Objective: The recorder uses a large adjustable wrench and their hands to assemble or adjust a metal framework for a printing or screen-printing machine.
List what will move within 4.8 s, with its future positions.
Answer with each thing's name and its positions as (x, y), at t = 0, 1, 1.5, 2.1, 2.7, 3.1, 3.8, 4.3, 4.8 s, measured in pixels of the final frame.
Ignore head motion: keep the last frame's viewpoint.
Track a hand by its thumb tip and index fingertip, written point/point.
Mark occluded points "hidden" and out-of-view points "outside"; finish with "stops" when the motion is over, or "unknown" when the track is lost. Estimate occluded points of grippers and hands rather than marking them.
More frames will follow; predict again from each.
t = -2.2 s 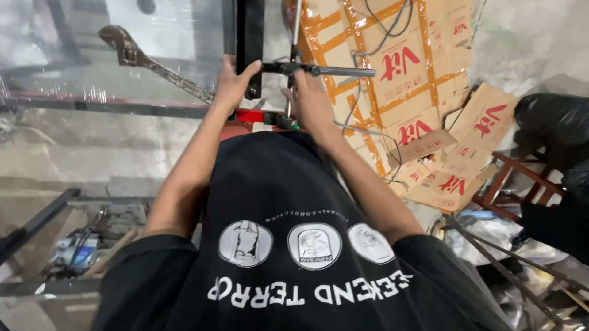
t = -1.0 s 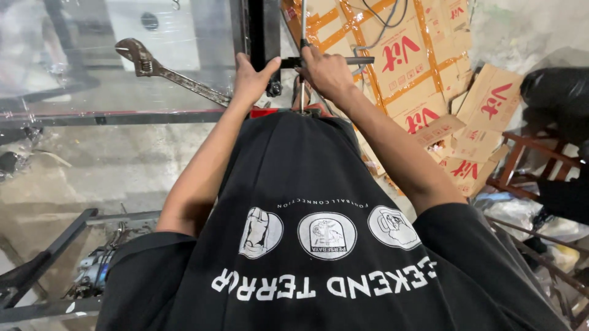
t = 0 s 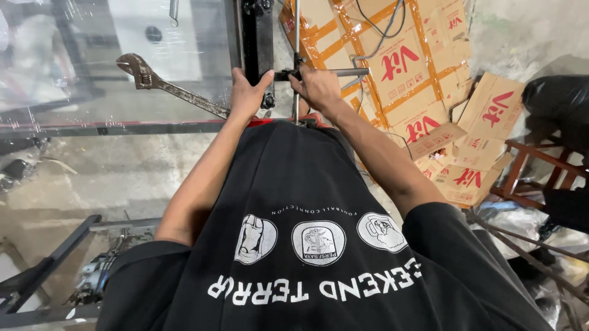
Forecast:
long black metal clamp bar: (259, 28) (257, 15) (260, 16) (261, 21) (262, 22) (265, 24) (268, 25) (261, 21) outside
left hand: (271, 73)/(246, 73) (271, 70)/(244, 70) (273, 74)/(245, 70) (275, 74)/(246, 71) (277, 77)/(249, 75) (278, 76)/(249, 74) (281, 77)/(252, 74) (278, 75)/(245, 70) (281, 60)/(256, 55)
right hand: (289, 77)/(306, 78) (287, 76)/(299, 67) (292, 68)/(294, 60) (317, 80)/(330, 72) (319, 70)/(330, 82) (317, 77)/(332, 76) (320, 71)/(330, 87) (317, 66)/(320, 82) outside

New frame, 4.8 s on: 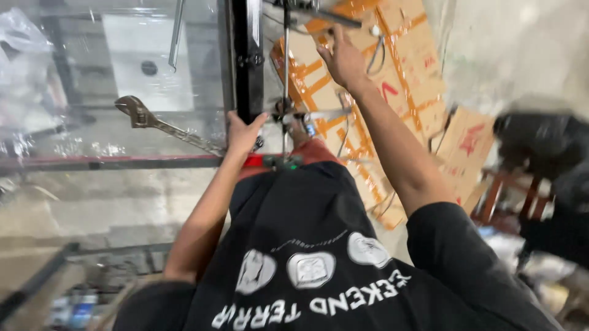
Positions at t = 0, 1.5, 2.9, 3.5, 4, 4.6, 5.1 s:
long black metal clamp bar: (248, 60) (270, 53) (275, 43) (275, 43) (277, 40) (277, 39) (278, 35)
left hand: (264, 115)/(242, 112) (278, 113)/(252, 106) (279, 105)/(250, 97) (280, 105)/(248, 97) (281, 101)/(248, 95) stops
right hand: (319, 47)/(333, 33) (333, 9)/(348, 4) outside outside/(347, 2) outside outside outside

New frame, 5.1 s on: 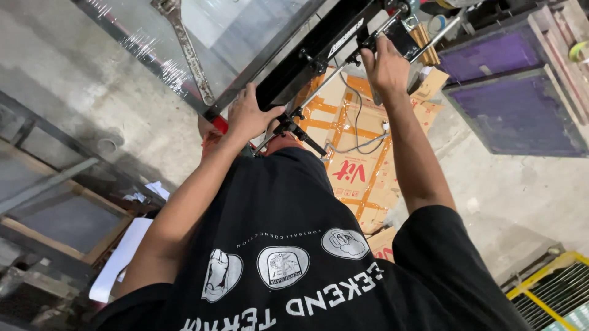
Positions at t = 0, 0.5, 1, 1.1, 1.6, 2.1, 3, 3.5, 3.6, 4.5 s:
right hand: (362, 50)/(379, 37) (381, 37)/(370, 60) (367, 46)/(380, 48) (369, 45)/(379, 51) (372, 39)/(376, 55) (375, 59)/(389, 56) (382, 56)/(385, 70) (387, 57)/(386, 70) (388, 59)/(382, 70) (370, 55)/(385, 57)

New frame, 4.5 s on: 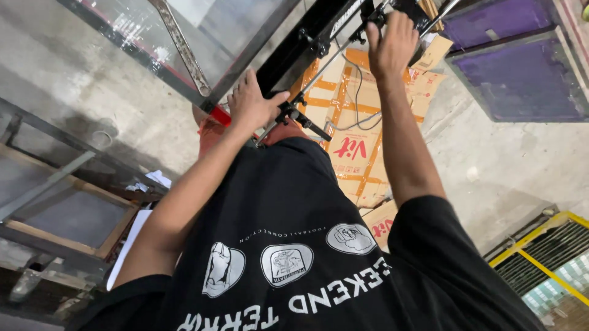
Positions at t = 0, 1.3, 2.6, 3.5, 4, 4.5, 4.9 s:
long black metal clamp bar: (307, 39) (283, 72) (289, 83) (294, 109) (301, 124) stops
black star knob: hidden hidden hidden (291, 154) (289, 167) (289, 172) (291, 173)
left hand: (286, 96)/(247, 68) (290, 102)/(260, 85) (291, 113)/(262, 99) (265, 159)/(271, 130) (267, 160)/(276, 142) (265, 161)/(271, 153) (263, 162)/(272, 157)
right hand: (375, 21)/(391, 22) (309, 133)/(321, 129) (299, 130)/(311, 127) (289, 153)/(292, 154) (300, 185)/(302, 169) (307, 180)/(298, 171) (312, 182)/(311, 170)

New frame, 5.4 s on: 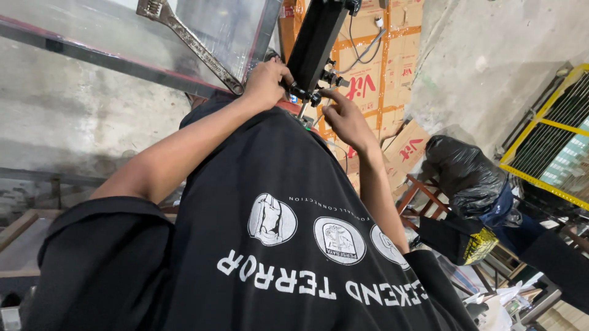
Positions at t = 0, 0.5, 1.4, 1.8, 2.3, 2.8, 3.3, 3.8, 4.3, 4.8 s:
long black metal clamp bar: (318, 35) (315, 34) (316, 41) (318, 41) (320, 42) (324, 40) (323, 45) (318, 44) (316, 38) (322, 2)
black star knob: (316, 97) (326, 93) (329, 94) (331, 93) (332, 92) (329, 95) (332, 95) (327, 94) (332, 93) (338, 90)
left hand: (281, 89)/(290, 80) (292, 94)/(291, 81) (295, 97)/(291, 89) (293, 87)/(295, 82) (293, 88)/(297, 80) (297, 87)/(301, 79) (299, 93)/(300, 85) (296, 89)/(302, 82) (294, 86)/(294, 82) (292, 82)/(289, 80)
right hand: (323, 110)/(318, 96) (314, 101)/(319, 88) (316, 101)/(321, 89) (319, 102)/(325, 90) (321, 99)/(325, 92) (328, 91)/(322, 103) (335, 87)/(326, 113) (326, 92)/(319, 109) (320, 103)/(326, 84) (321, 101)/(325, 76)

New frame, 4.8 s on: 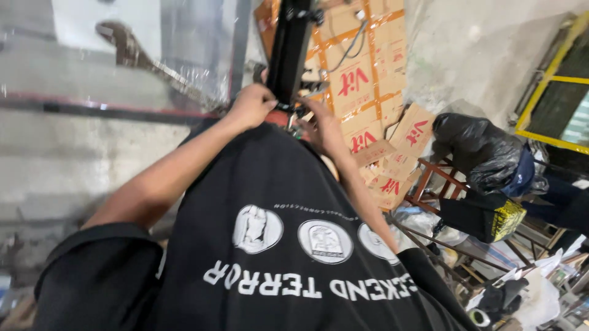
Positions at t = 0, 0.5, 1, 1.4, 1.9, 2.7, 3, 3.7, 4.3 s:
long black metal clamp bar: (293, 28) (278, 23) (278, 19) (281, 24) (288, 13) (293, 16) (279, 24) (283, 43) (287, 45)
black star knob: (300, 109) (333, 120) (320, 120) (320, 119) (315, 116) (314, 118) (306, 133) stops
black star knob: (317, 17) (317, 17) (317, 17) (317, 17) (317, 17) (317, 17) (317, 17) (317, 17) (308, 50)
left hand: (275, 104)/(273, 102) (274, 108)/(269, 110) (272, 104)/(266, 109) (273, 104)/(270, 104) (276, 94)/(271, 92) (279, 97)/(269, 85) (282, 97)/(252, 55) (279, 89)/(265, 38) (279, 86)/(268, 38)
right hand: (299, 119)/(299, 96) (297, 133)/(307, 105) (295, 120)/(308, 110) (290, 130)/(303, 104) (300, 112)/(309, 109) (298, 126)/(305, 97) (310, 46)/(314, 48) (302, 65)/(310, 12) (306, 48)/(315, 63)

